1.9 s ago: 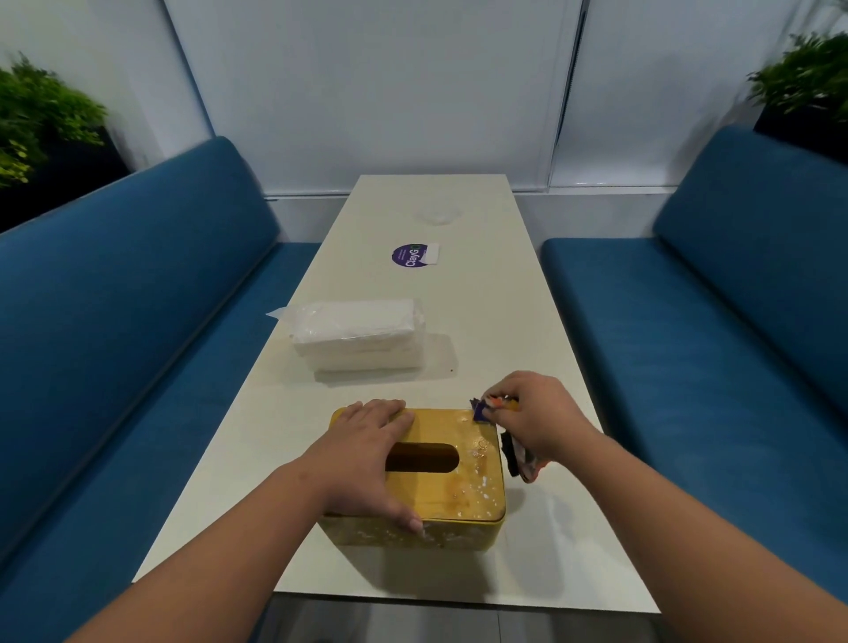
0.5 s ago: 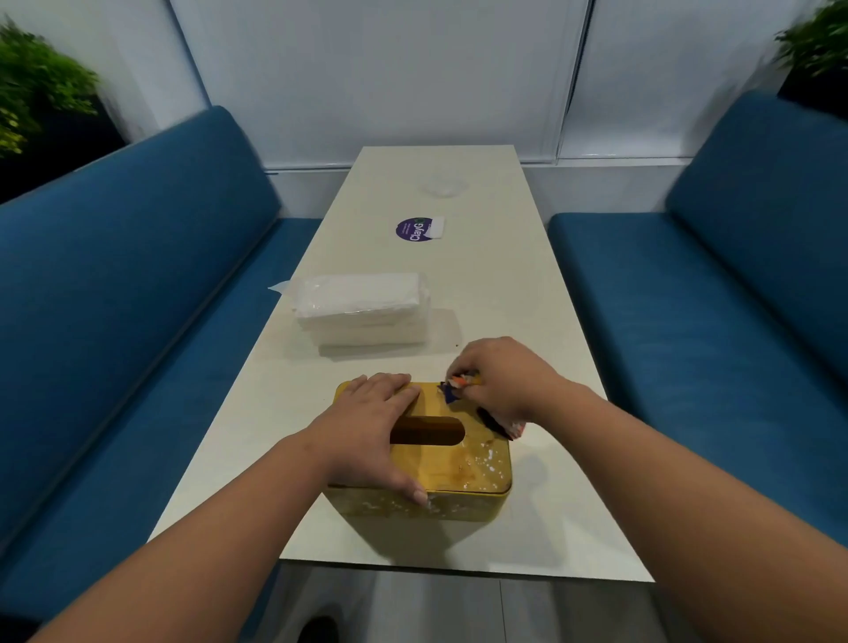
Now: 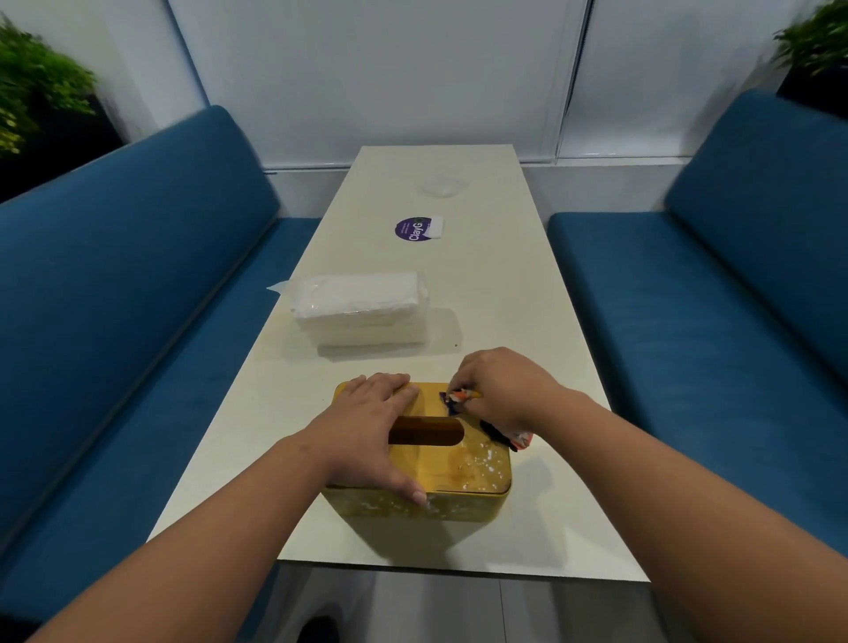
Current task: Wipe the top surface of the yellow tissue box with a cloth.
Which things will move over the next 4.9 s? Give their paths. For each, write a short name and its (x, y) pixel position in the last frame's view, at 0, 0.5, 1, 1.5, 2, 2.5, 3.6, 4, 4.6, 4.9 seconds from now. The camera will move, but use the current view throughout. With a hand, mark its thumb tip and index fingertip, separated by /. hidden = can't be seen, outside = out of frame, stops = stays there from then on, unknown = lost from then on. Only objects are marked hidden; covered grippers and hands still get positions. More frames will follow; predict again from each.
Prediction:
multicolored cloth: (485, 419) (516, 446) (516, 472) (474, 487) (490, 490) (506, 450) (503, 464) (488, 462) (449, 480) (455, 469)
right hand: (453, 396)/(443, 388) (494, 427)/(484, 421) (501, 458)/(486, 448) (463, 473)/(443, 461) (477, 479)/(460, 467) (491, 438)/(478, 429) (489, 453)/(473, 448) (475, 451)/(459, 443) (428, 501)/(426, 461) (433, 465)/(430, 454)

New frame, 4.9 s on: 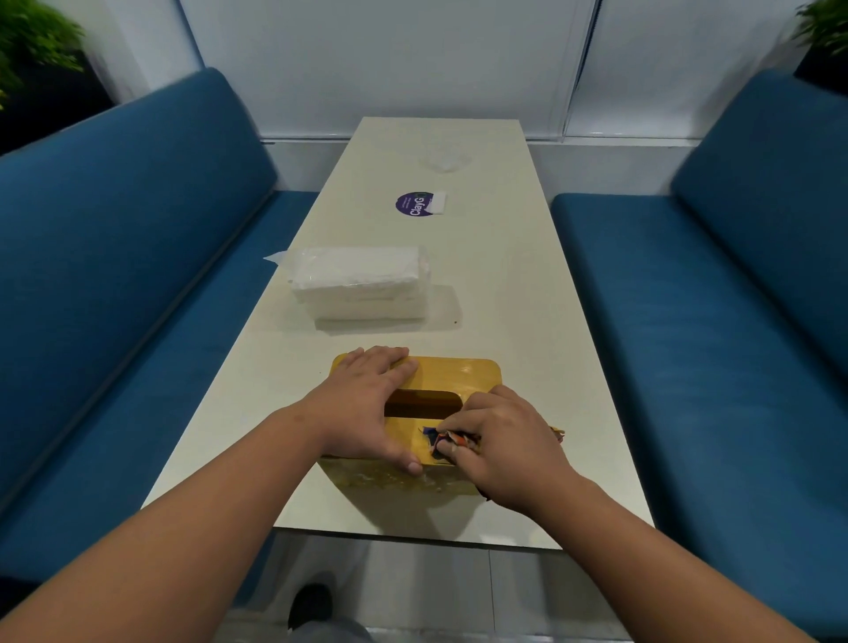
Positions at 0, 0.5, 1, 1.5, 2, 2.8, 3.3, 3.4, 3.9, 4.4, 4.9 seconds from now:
multicolored cloth: (453, 441) (486, 440) (472, 446) (495, 451) (485, 446) (497, 402) (471, 423) (453, 431) (484, 413) stops
right hand: (432, 437)/(429, 427) (464, 434)/(460, 430) (450, 437)/(445, 435) (480, 444)/(476, 443) (472, 437)/(466, 433) (487, 392)/(482, 389) (460, 409)/(453, 408) (443, 418)/(437, 416) (472, 403)/(469, 402) stops

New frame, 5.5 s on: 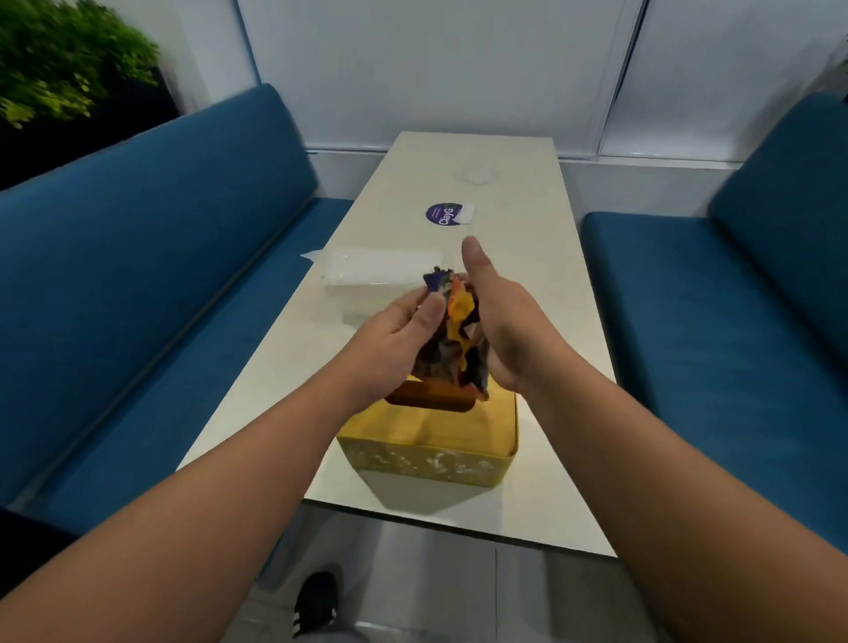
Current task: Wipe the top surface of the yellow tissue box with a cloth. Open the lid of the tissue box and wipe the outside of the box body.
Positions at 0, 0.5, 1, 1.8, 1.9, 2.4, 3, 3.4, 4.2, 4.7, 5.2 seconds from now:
multicolored cloth: (453, 334) (280, 435) (301, 446) (304, 450) (304, 450) (304, 446) (306, 448) (296, 435) (354, 423) (307, 464) (318, 402)
wooden tissue box lid: (432, 407) (421, 397) (419, 396) (409, 386) (413, 372) (575, 429) (560, 475) (522, 483) stops
yellow tissue box body: (427, 459) (427, 459) (427, 459) (427, 459) (427, 459) (427, 459) (427, 459) (427, 459) (427, 459) (415, 423) (417, 404)
left hand: (444, 300)/(449, 296) (307, 368)/(297, 381) (341, 388)/(322, 394) (341, 390)/(322, 395) (342, 389)/(322, 392) (343, 388)/(323, 386) (343, 389)/(323, 392) (333, 374)/(317, 369) (347, 366)/(358, 371) (305, 409)/(323, 407) (330, 377)/(333, 379)
right hand: (460, 239)/(435, 287) (380, 440)/(399, 383) (388, 455)/(399, 397) (384, 409)/(397, 379) (388, 392)/(404, 364) (552, 377)/(589, 404) (530, 420)/(564, 448) (545, 375)/(577, 388) (393, 323)/(371, 358) (407, 431)/(406, 439) (413, 362)/(411, 369)

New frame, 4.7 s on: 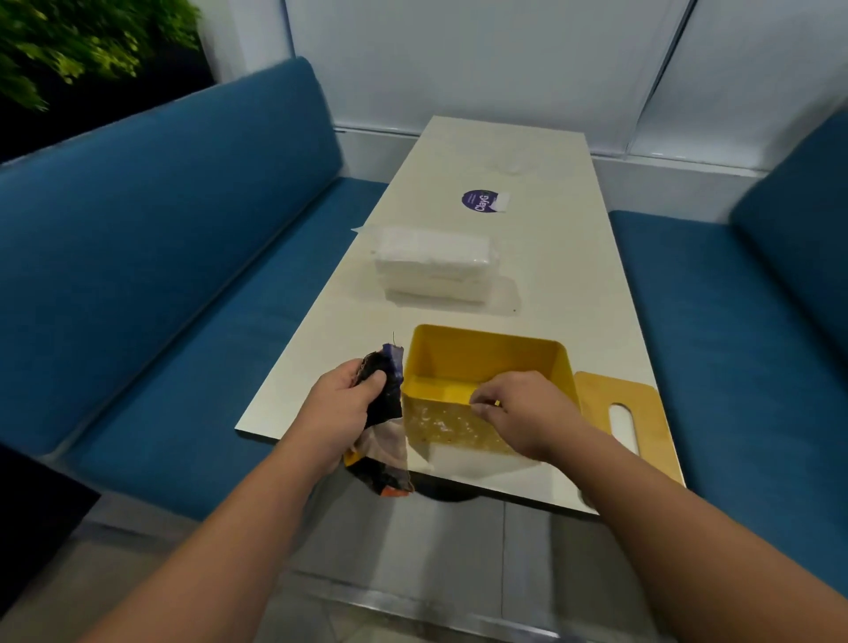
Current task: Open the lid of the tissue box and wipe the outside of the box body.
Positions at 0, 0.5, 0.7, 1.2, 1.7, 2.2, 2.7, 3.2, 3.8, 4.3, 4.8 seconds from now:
multicolored cloth: (380, 422) (394, 364) (460, 332) (446, 338) (396, 322) (419, 331) (400, 353) (406, 336) (400, 384) (438, 393) (434, 393)
yellow tissue box body: (485, 391) (487, 374) (501, 375) (497, 369) (487, 369) (486, 372) (485, 369) (486, 365) stops
left hand: (379, 371)/(396, 370) (408, 342)/(408, 344) (468, 332)/(463, 324) (447, 343)/(443, 341) (406, 322)/(404, 319) (416, 331)/(424, 320) (406, 352)/(407, 344) (415, 332)/(417, 328) (413, 380)/(412, 378) (433, 404)/(436, 387) (435, 401)/(434, 388)
right hand: (472, 399)/(468, 407) (478, 335)/(474, 343) (478, 331)/(477, 344) (477, 327)/(474, 336) (475, 323)/(470, 331) (477, 325)/(468, 332) (462, 346)/(463, 324) (470, 409)/(467, 313) stops

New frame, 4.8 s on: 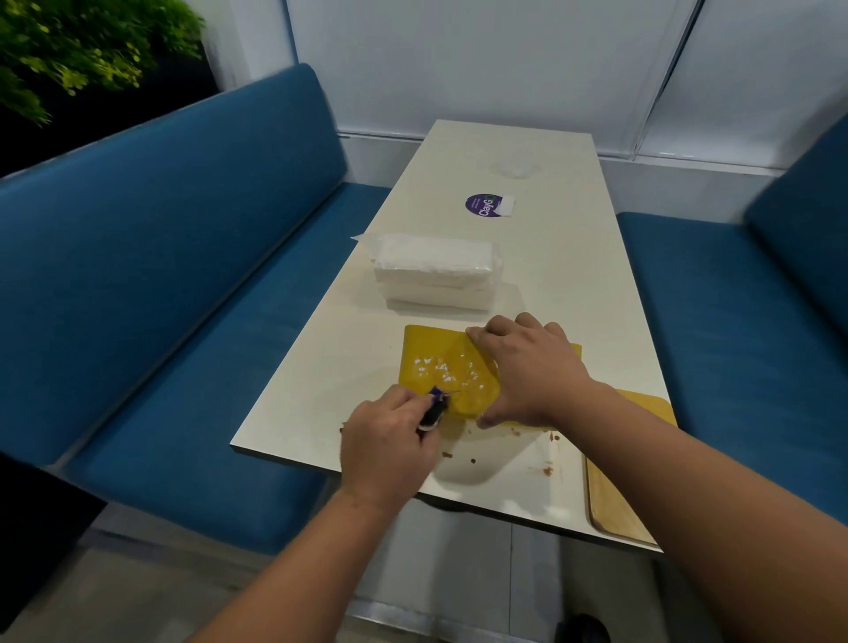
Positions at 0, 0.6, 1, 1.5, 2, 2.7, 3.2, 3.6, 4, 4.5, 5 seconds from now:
multicolored cloth: (432, 411) (390, 415) (402, 397) (408, 368) (415, 390) (428, 345) (431, 370) (429, 372) (444, 364) (448, 384) (404, 337)
left hand: (432, 420)/(431, 405) (401, 366)/(398, 354) (420, 393)/(408, 367) (419, 358)/(422, 347) (425, 378)/(427, 368) (430, 331)/(432, 332) (436, 358)/(439, 355) (435, 359)/(436, 357) (449, 352)/(449, 349) (452, 371)/(454, 365) (409, 325)/(410, 323)
right hand: (471, 422)/(465, 325) (470, 415)/(474, 316) (480, 425)/(487, 318) (485, 424)/(494, 328) stops

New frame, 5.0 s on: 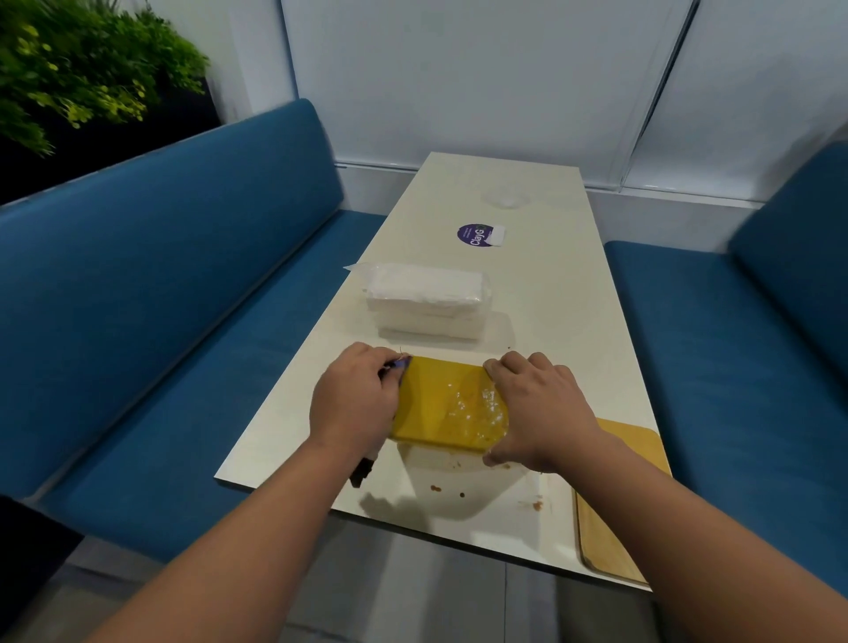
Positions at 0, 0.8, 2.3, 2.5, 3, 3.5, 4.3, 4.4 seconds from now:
multicolored cloth: (392, 369) (452, 376) (405, 381) (438, 413) (423, 412) (439, 436) (458, 431) (482, 436)
left hand: (397, 357)/(399, 355) (452, 362)/(459, 363) (407, 371)/(411, 366) (440, 407)/(444, 400) (428, 405)/(433, 396) (430, 435)/(437, 423) (462, 432)/(458, 428) (483, 437)/(478, 437)
right hand: (474, 458)/(481, 361) (474, 459)/(481, 363) (475, 457)/(481, 359) (475, 455)/(482, 358) (495, 450)/(500, 352) stops

